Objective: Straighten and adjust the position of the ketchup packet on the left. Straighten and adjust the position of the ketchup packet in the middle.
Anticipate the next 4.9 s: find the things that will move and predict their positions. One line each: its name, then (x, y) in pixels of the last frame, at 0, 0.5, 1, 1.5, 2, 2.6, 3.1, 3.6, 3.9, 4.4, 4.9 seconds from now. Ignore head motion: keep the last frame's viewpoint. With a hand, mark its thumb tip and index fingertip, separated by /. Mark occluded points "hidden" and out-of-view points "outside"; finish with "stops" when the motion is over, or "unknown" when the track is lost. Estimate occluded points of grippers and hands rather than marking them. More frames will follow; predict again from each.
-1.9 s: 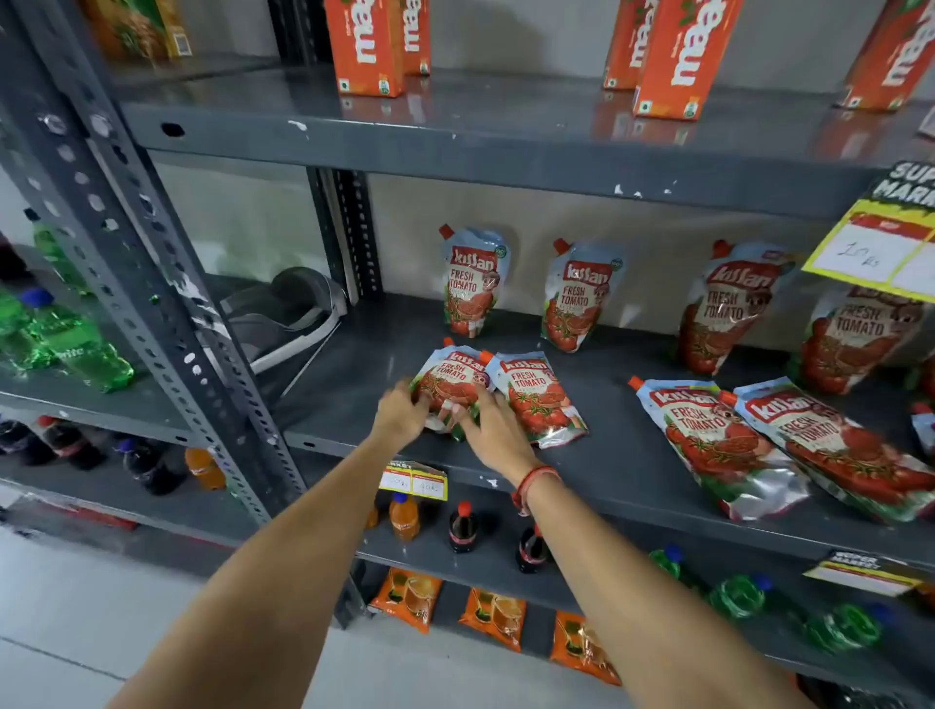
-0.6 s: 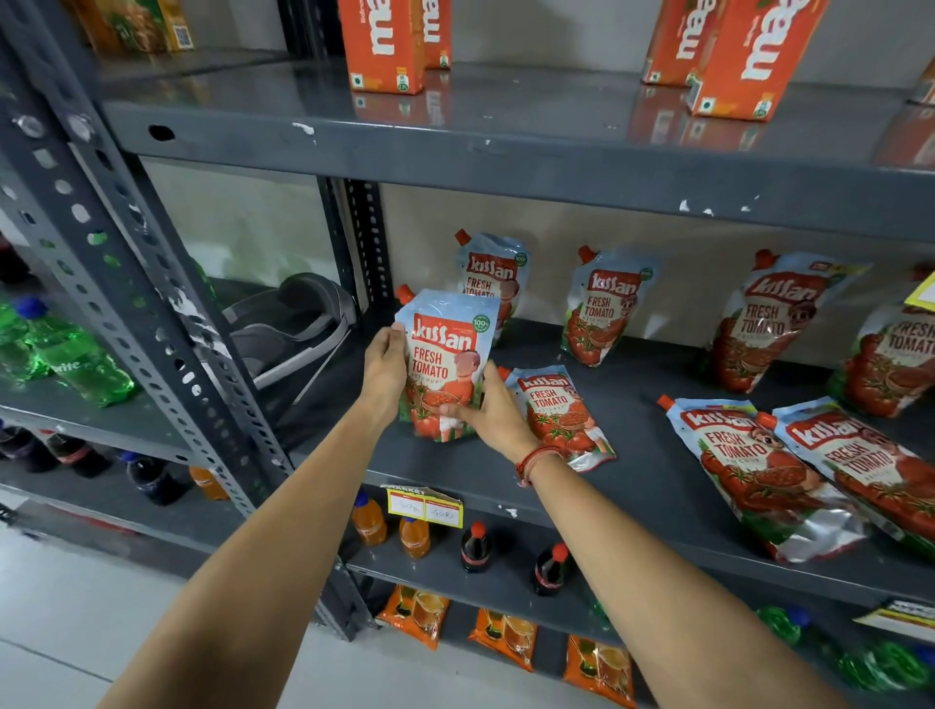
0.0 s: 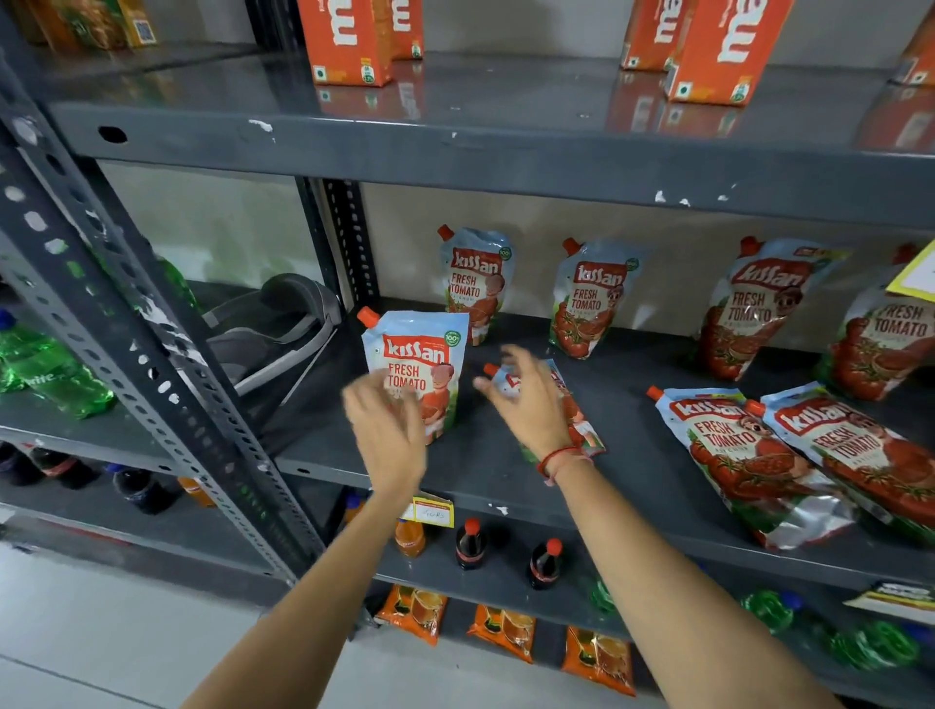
small Kissan ketchup pouch: (565, 414) (548, 422) (553, 390) (549, 398) stops
large Kissan ketchup pouch: (745, 463) (745, 463) (745, 463) (745, 463) (729, 452) (708, 464) (768, 421) (758, 407) stops
left hand: (405, 383)/(388, 374) (534, 393)/(511, 403) (509, 363)/(525, 376) (597, 445)/(552, 399) (705, 432)/(674, 440) (688, 415)/(666, 434) (738, 347)/(753, 371) (715, 343)/(726, 354) (800, 413)/(767, 370) (832, 443)/(790, 443) (860, 405)/(810, 408)
right hand: (477, 378)/(503, 349) (536, 430)/(549, 435) (534, 429)/(574, 398) (633, 406)/(657, 380) (776, 451)/(795, 449) (734, 445)/(740, 448) (846, 364)/(817, 374) (840, 348)/(817, 347) (887, 367)/(855, 370) (888, 442)/(895, 435) (909, 436)/(905, 434)

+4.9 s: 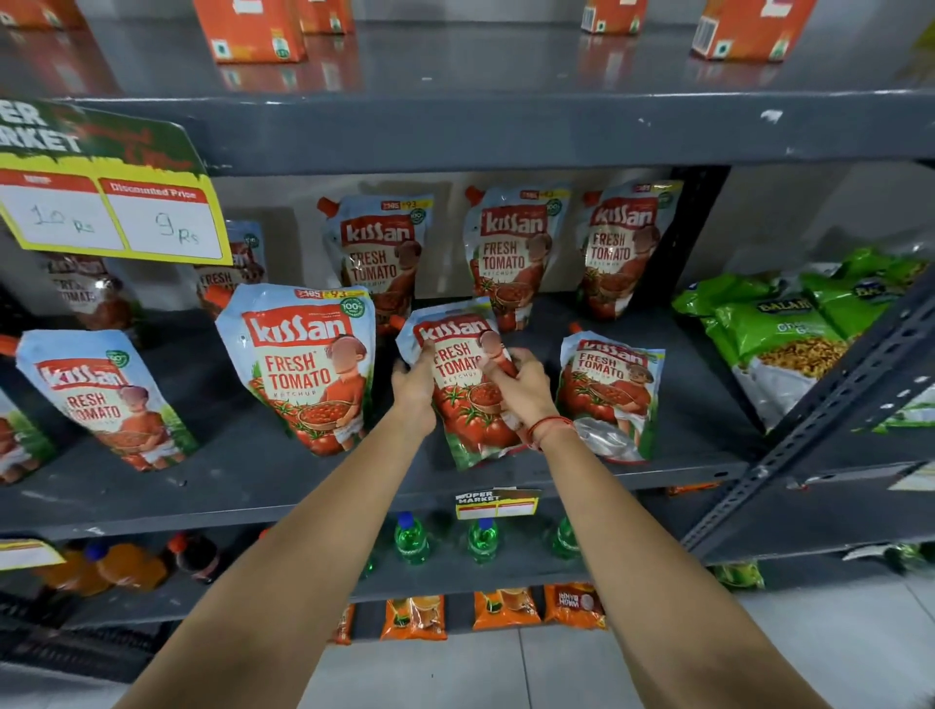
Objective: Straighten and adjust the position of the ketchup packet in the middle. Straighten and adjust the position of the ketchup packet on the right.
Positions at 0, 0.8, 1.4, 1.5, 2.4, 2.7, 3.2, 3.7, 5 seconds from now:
large Kissan ketchup pouch: (466, 380) (483, 346) stops
large Kissan ketchup pouch: (609, 393) (609, 393) (606, 392) (606, 393) (650, 350) (660, 344) (654, 339) (683, 342) (711, 368)
left hand: (436, 341)/(424, 351) (439, 312)/(429, 313) (594, 376)/(559, 353) (597, 379)/(565, 377) (638, 299)/(622, 327) (667, 282)/(636, 319) (642, 408)/(615, 373) (664, 425)/(634, 375) (458, 398)/(421, 369)
right hand: (479, 359)/(493, 357) (538, 275)/(531, 281) (613, 386)/(634, 391) (618, 386)/(635, 391) (711, 276)/(708, 277) (724, 262)/(728, 264) (676, 316)/(669, 310) (687, 361)/(679, 360) (511, 388)/(545, 368)

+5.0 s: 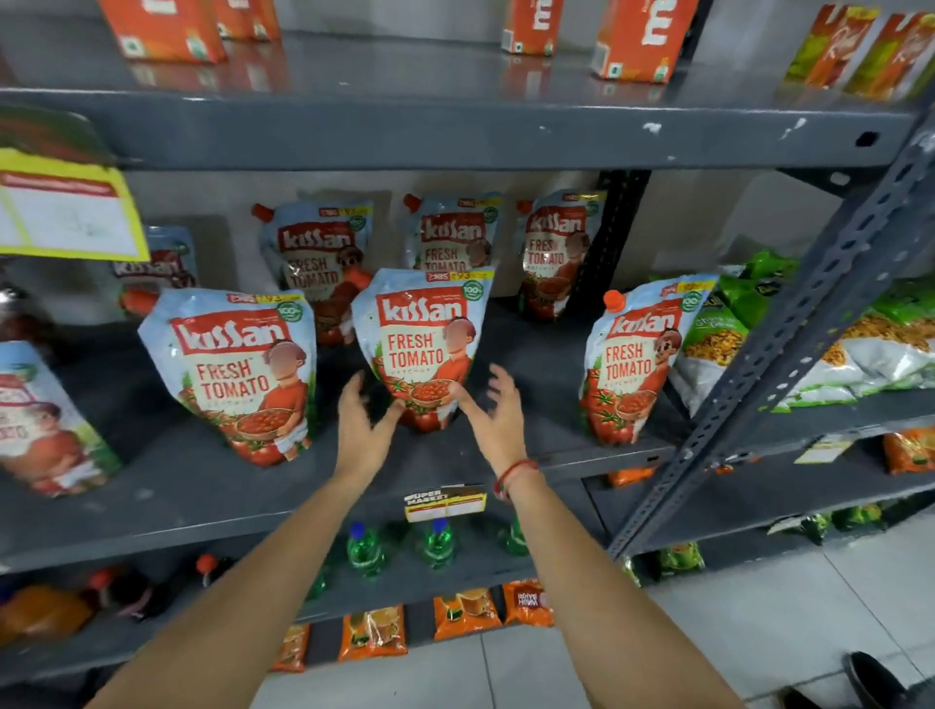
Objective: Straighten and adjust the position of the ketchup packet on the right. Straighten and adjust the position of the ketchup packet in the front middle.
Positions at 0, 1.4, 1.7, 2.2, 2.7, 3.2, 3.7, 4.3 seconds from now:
large Kissan ketchup pouch: (238, 373) (238, 373) (238, 373) (244, 372) (273, 392) (293, 396) (293, 399) (300, 396)
large Kissan ketchup pouch: (424, 346) (481, 376) (487, 376) (501, 378) stops
left hand: (402, 402)/(364, 375) (472, 449)/(449, 411) (446, 461)/(429, 423) (250, 448)/(217, 405) (270, 473)/(252, 427) (282, 477)/(262, 429) (253, 484)/(240, 439) (10, 472)/outside
right hand: (452, 388)/(485, 368) (498, 408)/(498, 406) (500, 430)/(516, 433) (269, 433)/(334, 391) (278, 457)/(326, 423) (304, 460)/(340, 426) (308, 478)/(330, 471) (47, 479)/(128, 421)

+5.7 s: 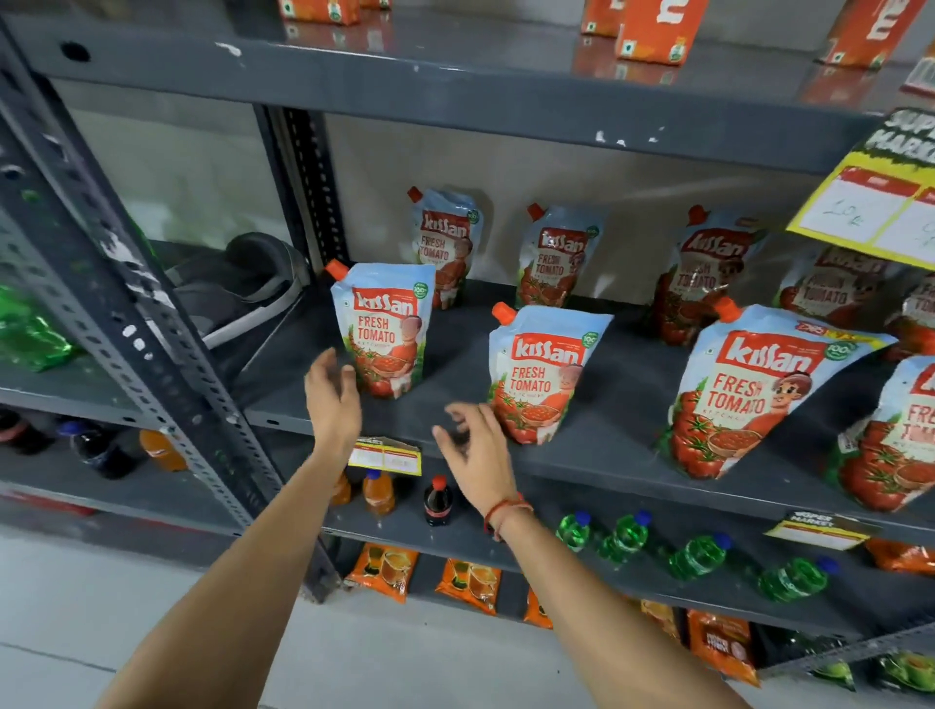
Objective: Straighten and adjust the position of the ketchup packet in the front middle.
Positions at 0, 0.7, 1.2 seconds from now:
small Kissan ketchup pouch: (384, 329) (388, 346) (388, 350)
left hand: (345, 367)/(331, 349) (372, 388)/(360, 370) (384, 405)/(354, 373)
right hand: (437, 427)/(446, 411) (396, 390)/(411, 378) (394, 394)/(410, 385)

